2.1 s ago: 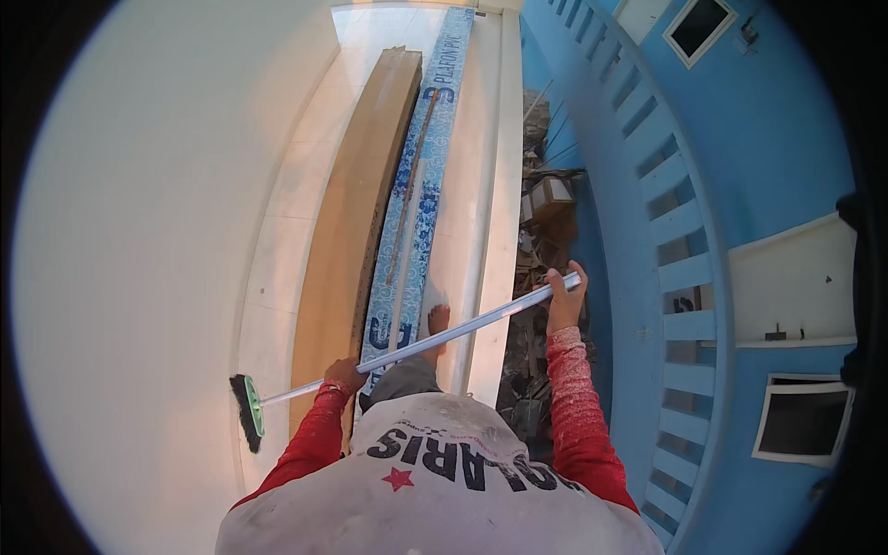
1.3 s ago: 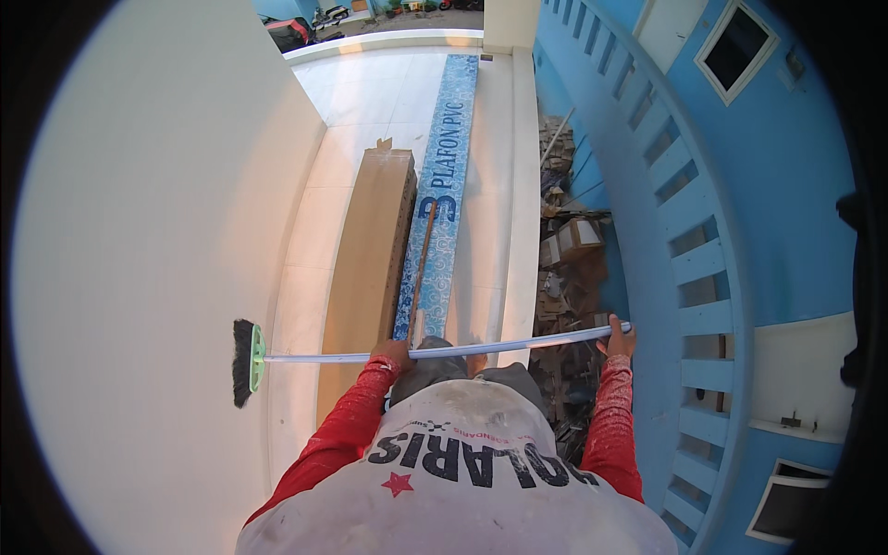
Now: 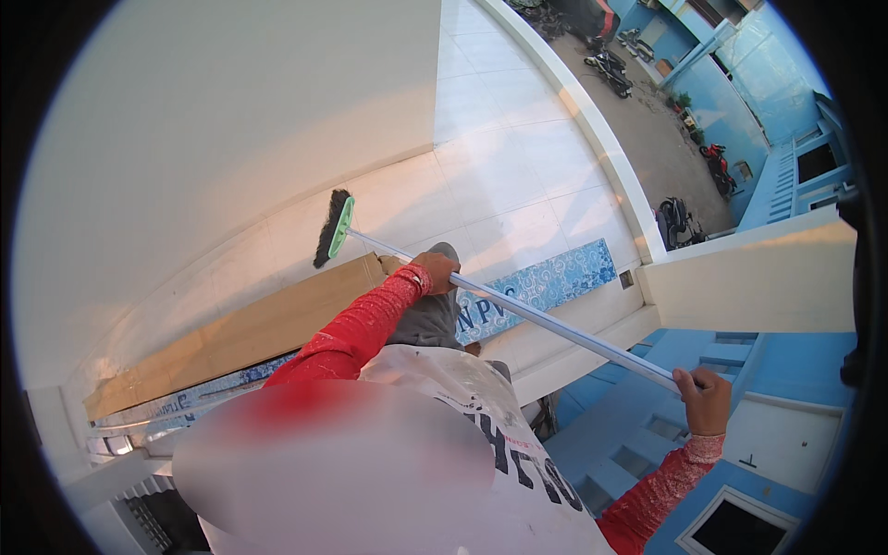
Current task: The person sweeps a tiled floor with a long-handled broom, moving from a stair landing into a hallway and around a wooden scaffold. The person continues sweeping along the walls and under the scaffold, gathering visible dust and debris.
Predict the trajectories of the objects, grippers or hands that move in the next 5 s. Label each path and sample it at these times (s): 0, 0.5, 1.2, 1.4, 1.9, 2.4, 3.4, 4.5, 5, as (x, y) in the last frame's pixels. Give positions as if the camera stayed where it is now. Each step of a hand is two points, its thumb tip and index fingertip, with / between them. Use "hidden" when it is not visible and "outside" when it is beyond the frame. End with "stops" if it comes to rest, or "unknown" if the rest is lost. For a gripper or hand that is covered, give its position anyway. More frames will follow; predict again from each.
long-handled broom with green head: (469, 284) (555, 81) (289, 1) outside (181, 83) (113, 185) (96, 225) (83, 273) (86, 283)
left hand: (457, 283)/(449, 278) (582, 151)/(571, 147) (355, 41)/(345, 52) (400, 5)/(391, 20) (240, 93)/(240, 110) (155, 174)/(161, 184) (132, 220)/(138, 221) (110, 252)/(115, 255) (119, 270)/(125, 272)

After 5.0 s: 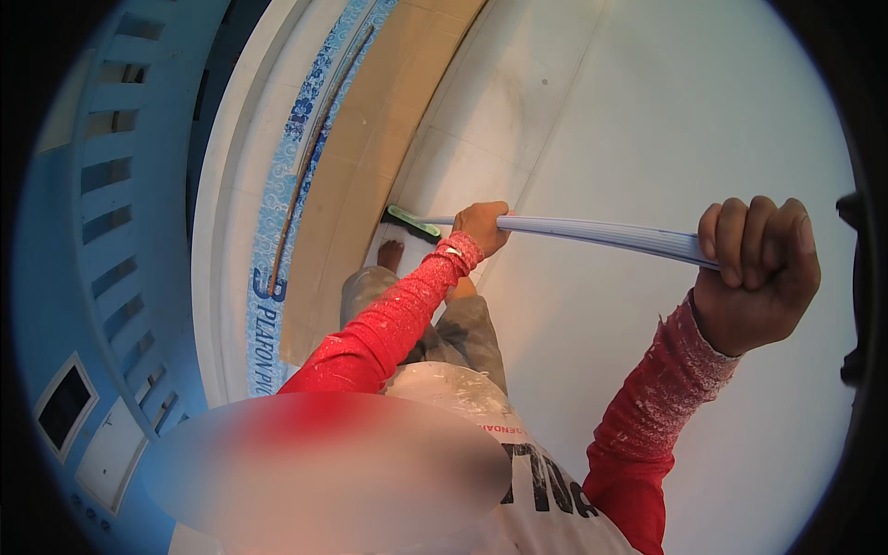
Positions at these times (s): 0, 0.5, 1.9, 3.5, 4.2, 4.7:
long-handled broom with green head: (518, 223) (671, 164) outside outside hidden hidden
left hand: (520, 213)/(504, 220) (637, 160)/(619, 163) (645, 13)/(629, 20) outside outside outside

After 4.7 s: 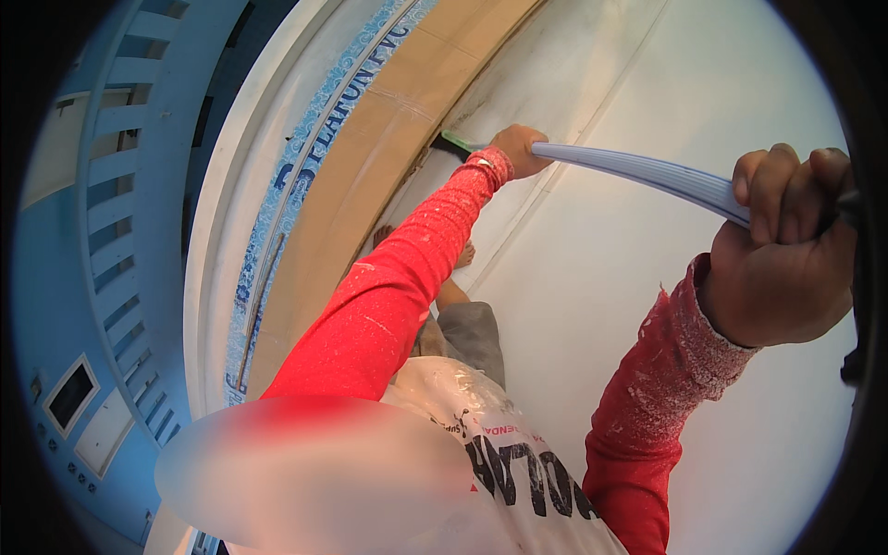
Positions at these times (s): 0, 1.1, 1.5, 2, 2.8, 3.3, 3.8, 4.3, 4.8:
long-handled broom with green head: (552, 151) (659, 122) (679, 60) (633, 70) (666, 28) outside outside (698, 31) outside
left hand: (548, 158)/(534, 160) (643, 160)/(630, 165) (667, 102)/(657, 102) (601, 115)/(589, 117) (627, 64)/(617, 66) (700, 47)/(687, 47) (705, 32)/(692, 31) (683, 85)/(669, 85) (681, 29)/(666, 29)

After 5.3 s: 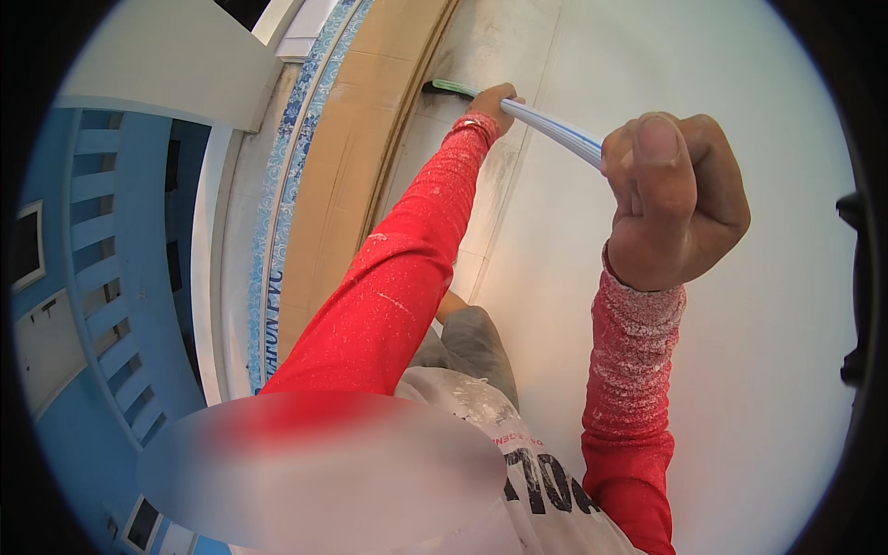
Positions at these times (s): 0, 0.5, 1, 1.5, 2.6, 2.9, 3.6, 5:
long-handled broom with green head: (522, 112) (605, 159) (632, 92) outside outside outside outside outside
left hand: (527, 105)/(515, 111) (586, 177)/(571, 178) (623, 149)/(606, 152) (597, 51)/(590, 56) (551, 19)/(540, 28) outside (595, 25)/(589, 25) outside
right hand: (718, 144)/(680, 188) (830, 162)/(804, 165) unknown

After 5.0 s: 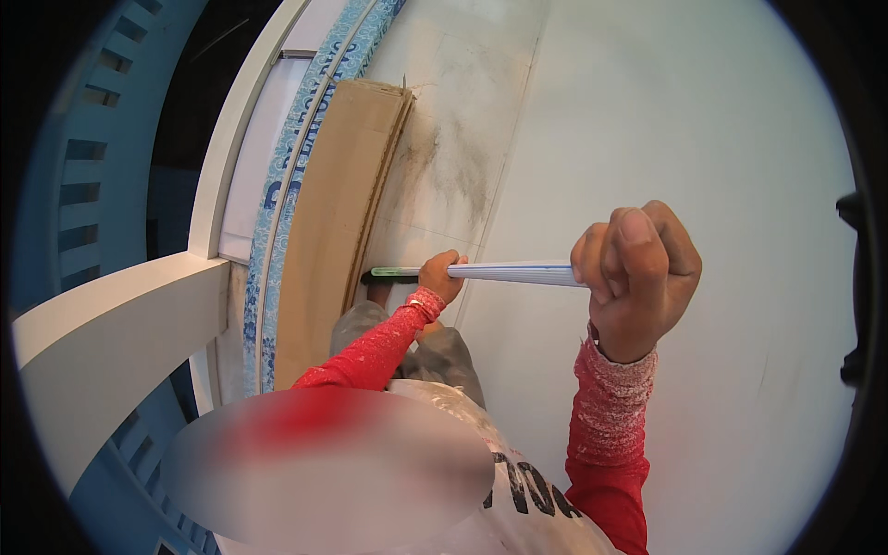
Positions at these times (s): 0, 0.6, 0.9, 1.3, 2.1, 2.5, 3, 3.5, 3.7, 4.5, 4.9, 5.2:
long-handled broom with green head: (469, 271) (588, 175) (569, 151) (567, 66) (542, 28) outside (582, 37) outside outside outside outside outside
left hand: (470, 257)/(457, 266) (563, 180)/(547, 187) (553, 182)/(543, 184) (571, 107)/(560, 114) (543, 91)/(529, 95) (549, 21)/(539, 26) (571, 88)/(564, 89) (588, 9)/(576, 13) (577, 42)/(568, 47) outside outside outside
right hand: (644, 209)/(644, 272) (792, 141)/(768, 148) (710, 60)/(715, 91) (735, 23)/(730, 46) unknown

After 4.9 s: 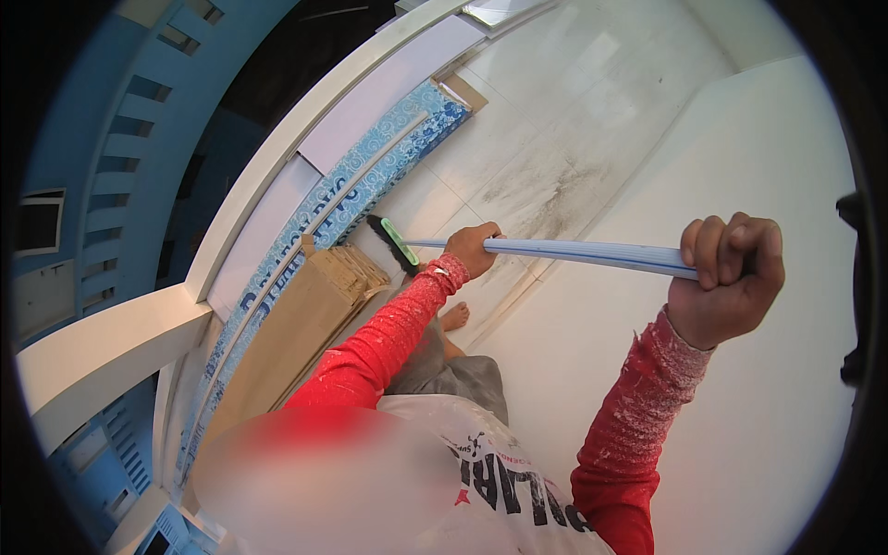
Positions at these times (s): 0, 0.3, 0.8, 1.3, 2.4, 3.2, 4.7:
long-handled broom with green head: (504, 246) (521, 132) (524, 149) (619, 266) (576, 334) (591, 339) (673, 137)
left hand: (505, 235)/(499, 234) (528, 155)/(531, 153) (537, 182)/(539, 181) (586, 293)/(574, 281) (503, 369)/(511, 365) (527, 326)/(532, 320) (643, 168)/(643, 165)
right hand: (771, 244)/(742, 254) (707, 34)/(691, 72) (771, 81)/(750, 107) unknown

